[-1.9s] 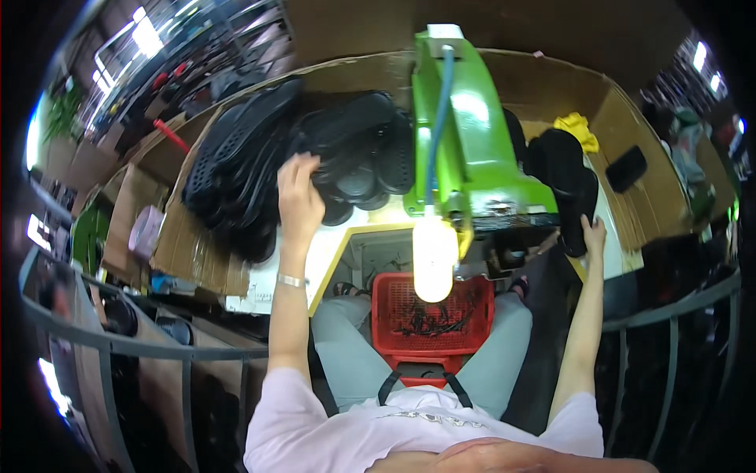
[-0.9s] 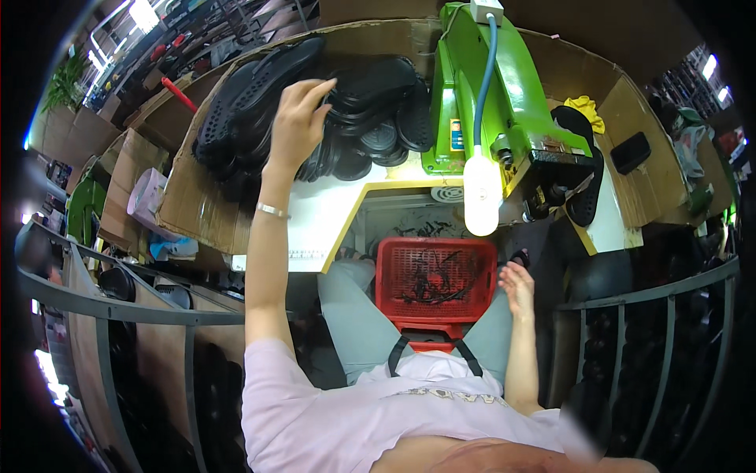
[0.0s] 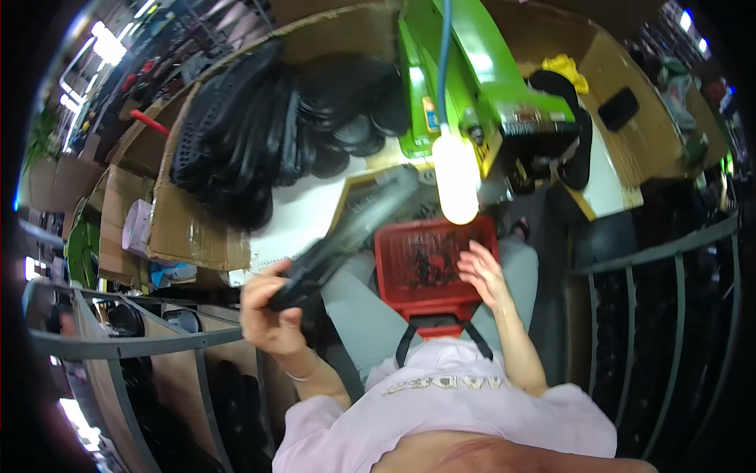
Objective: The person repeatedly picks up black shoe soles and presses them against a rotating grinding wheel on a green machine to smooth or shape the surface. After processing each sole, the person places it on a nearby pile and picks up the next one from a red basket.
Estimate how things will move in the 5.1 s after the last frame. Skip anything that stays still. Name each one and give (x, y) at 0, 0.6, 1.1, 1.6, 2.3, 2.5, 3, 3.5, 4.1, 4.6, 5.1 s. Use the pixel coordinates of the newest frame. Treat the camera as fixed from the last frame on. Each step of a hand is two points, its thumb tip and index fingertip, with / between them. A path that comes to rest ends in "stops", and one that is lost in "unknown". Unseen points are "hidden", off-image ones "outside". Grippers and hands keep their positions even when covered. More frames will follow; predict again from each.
black perforated shoe sole: (345, 236) (507, 220) (444, 231) (445, 231) (462, 266) (481, 276) (481, 235) (472, 223) (453, 229) (470, 221) (453, 225)
left hand: (302, 313)/(280, 282) (468, 240)/(445, 220) (399, 250)/(374, 233) (394, 256)/(377, 235) (420, 238)/(423, 249) (372, 227)/(374, 232) (458, 254)/(439, 232) (458, 233)/(437, 216) (414, 246)/(396, 234) (433, 234)/(423, 227) (418, 240)/(404, 228)
right hand: (477, 262)/(473, 244) (556, 218)/(577, 198) (503, 218)/(527, 189) (479, 224)/(505, 202) (474, 280)/(494, 255) (498, 285)/(521, 266) (530, 231)/(547, 207) (517, 213)/(535, 192) (477, 223)/(504, 201) (506, 217)/(528, 202) (488, 221)/(507, 203)

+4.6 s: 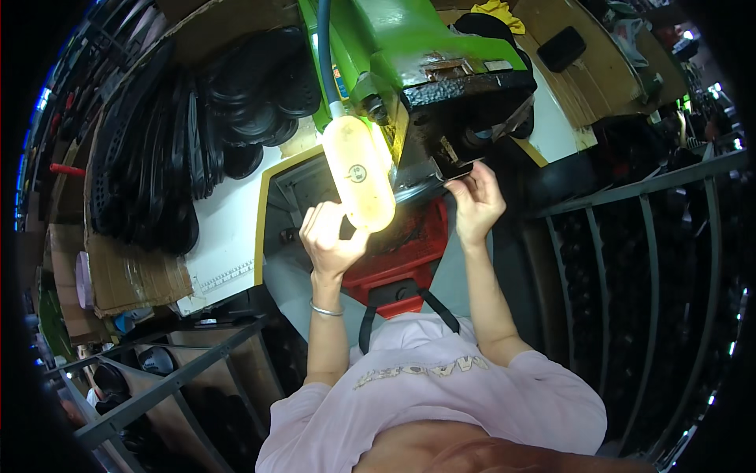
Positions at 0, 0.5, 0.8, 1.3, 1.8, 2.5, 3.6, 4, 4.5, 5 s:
black perforated shoe sole: (402, 195) (383, 204) (382, 207) (400, 198) (407, 201) (450, 178) (383, 208) (397, 201) (448, 187) (366, 216)
left hand: (363, 217)/(350, 213) (349, 228)/(329, 218) (359, 231)/(342, 222) (395, 207)/(383, 200) (396, 208)/(382, 199) (379, 211)/(361, 192) (369, 221)/(349, 196) (401, 209)/(382, 198) (405, 214)/(378, 196) (305, 253)/(289, 233)
right hand: (444, 182)/(466, 162) (424, 190)/(442, 166) (405, 202)/(426, 179) (402, 204)/(411, 181) (399, 219)/(381, 207) (494, 176)/(527, 150) (405, 202)/(417, 178) (409, 196)/(407, 182) (500, 177)/(515, 170) (412, 198)/(455, 159)

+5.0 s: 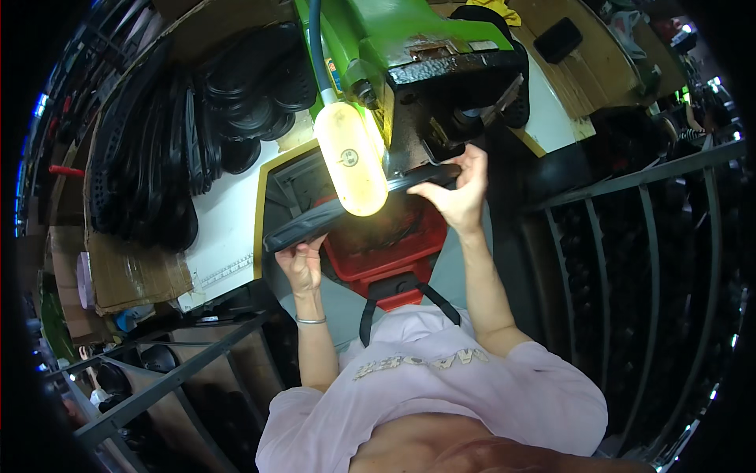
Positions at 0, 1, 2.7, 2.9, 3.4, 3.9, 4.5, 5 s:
black perforated shoe sole: (364, 206) (548, 103) stops
black perforated shoe sole: (252, 61) (252, 61) (398, 190) (365, 206) (367, 201) (402, 190) (425, 190) (430, 172)
left hand: (304, 245)/(288, 225) (311, 179)/(304, 169) (360, 230)/(327, 212) (314, 242)/(287, 231) (342, 223)/(330, 213) (400, 195)/(388, 186) (385, 199)/(373, 190) (362, 206)/(346, 203)
right hand: (410, 188)/(452, 149) (554, 123)/(563, 112) (464, 164)/(507, 125) (423, 182)/(467, 133) (398, 188)/(419, 165) (415, 203)/(413, 190) (458, 196)/(472, 179) (482, 170)/(507, 139)

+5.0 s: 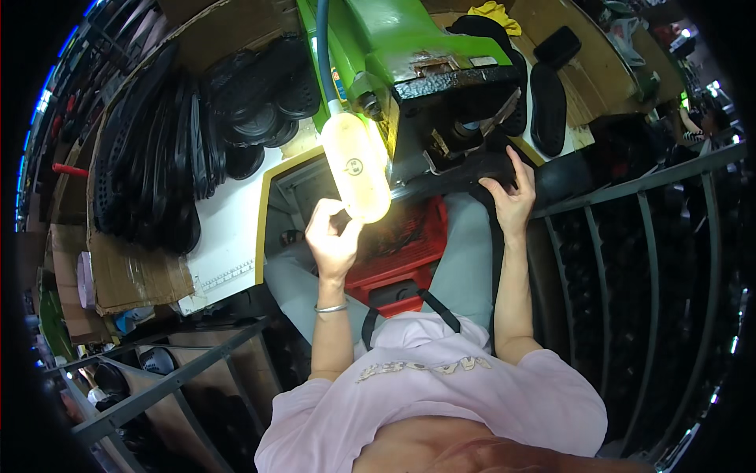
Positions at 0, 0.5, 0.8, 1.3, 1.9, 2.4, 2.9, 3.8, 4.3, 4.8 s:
black perforated shoe sole: (548, 109) (548, 109) (548, 109) (548, 109) (548, 109) (548, 109) (552, 103) (557, 96) (564, 107) (561, 118)
black perforated shoe sole: (431, 181) (374, 211) (361, 210) (394, 196) (442, 180) (388, 220) (538, 109) (515, 92) (522, 95) (525, 94)
left hand: (364, 213)/(349, 210) (300, 245)/(289, 243) (317, 237)/(308, 229) (398, 206)/(379, 194) (390, 213)/(370, 194) (321, 267)/(310, 257) (496, 217)/(493, 191) (486, 144)/(469, 134) (506, 130)/(481, 111) (514, 128)/(491, 112)
right hand: (482, 179)/(507, 148) (431, 192)/(449, 161) (403, 201)/(419, 173) (406, 191)/(405, 171) (510, 159)/(533, 163) (433, 188)/(469, 167) (545, 134)/(554, 115) (543, 102)/(548, 95) (553, 123)/(568, 124) (523, 115)/(526, 112)

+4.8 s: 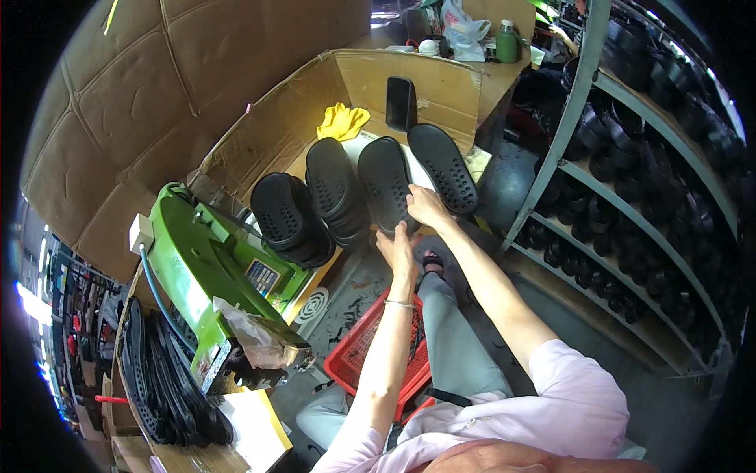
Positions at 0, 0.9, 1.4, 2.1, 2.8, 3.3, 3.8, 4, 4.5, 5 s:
black perforated shoe sole: (443, 168) (422, 172) (412, 194) stops
black perforated shoe sole: (389, 186) (371, 205) stops
black perforated shoe sole: (202, 311) (202, 311) (310, 424) (358, 335) (327, 371) (338, 351) (357, 338) (365, 331) (367, 320) (348, 334)
left hand: (403, 222)/(382, 218) (195, 358)/(189, 344) (306, 467)/(284, 461) (334, 380)/(310, 373) (307, 407)/(292, 401) (331, 361)/(320, 362) (339, 356)/(327, 356) (343, 353)/(315, 358) (339, 362)/(307, 362) (317, 381)/(304, 380)
right hand: (408, 197)/(411, 189) (439, 192)/(451, 178) (376, 362)/(361, 324) (379, 293)/(390, 253) (338, 349)/(338, 319) (339, 346)/(336, 324) (387, 316)/(388, 302) (397, 304)/(402, 283) (405, 291)/(412, 265) (388, 295)/(391, 259)

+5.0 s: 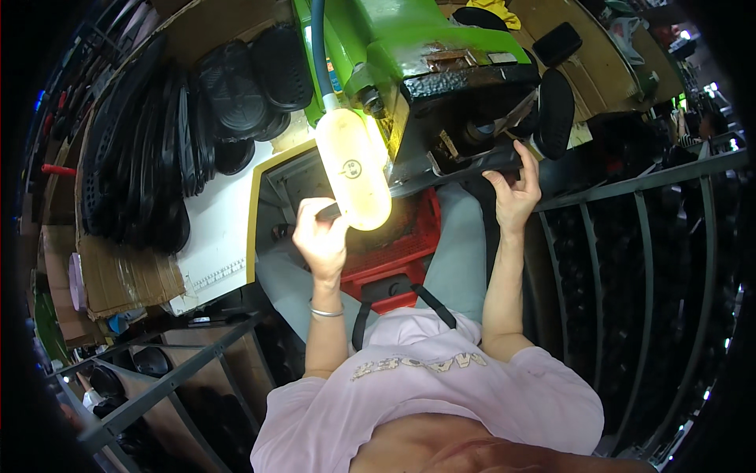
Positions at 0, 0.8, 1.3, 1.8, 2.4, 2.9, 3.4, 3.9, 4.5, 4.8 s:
black perforated shoe sole: (423, 181) (368, 203) (396, 191) (442, 179) (385, 238) (562, 151) (546, 109) (560, 110) stops
black perforated shoe sole: (282, 69) (282, 69) (282, 69) (282, 69) (282, 69) (244, 120) (201, 201) (411, 198) (358, 218) (352, 211)
left hand: (349, 214)/(335, 205) (334, 228)/(321, 205) (403, 200)/(381, 187) (383, 207)/(356, 189) (354, 277)/(336, 274) (260, 141)/(258, 129) (184, 263)/(167, 255) (353, 249)/(339, 230) (301, 259)/(282, 243) (309, 241)/(299, 226)
right hand: (484, 171)/(513, 144) (396, 203)/(415, 171) (417, 191)/(421, 178) (496, 168)/(511, 166) (428, 212)/(444, 186) (580, 175)/(591, 149) (555, 145)/(568, 142) (478, 181)/(507, 141) (418, 185)/(456, 142) (400, 194)/(416, 172)

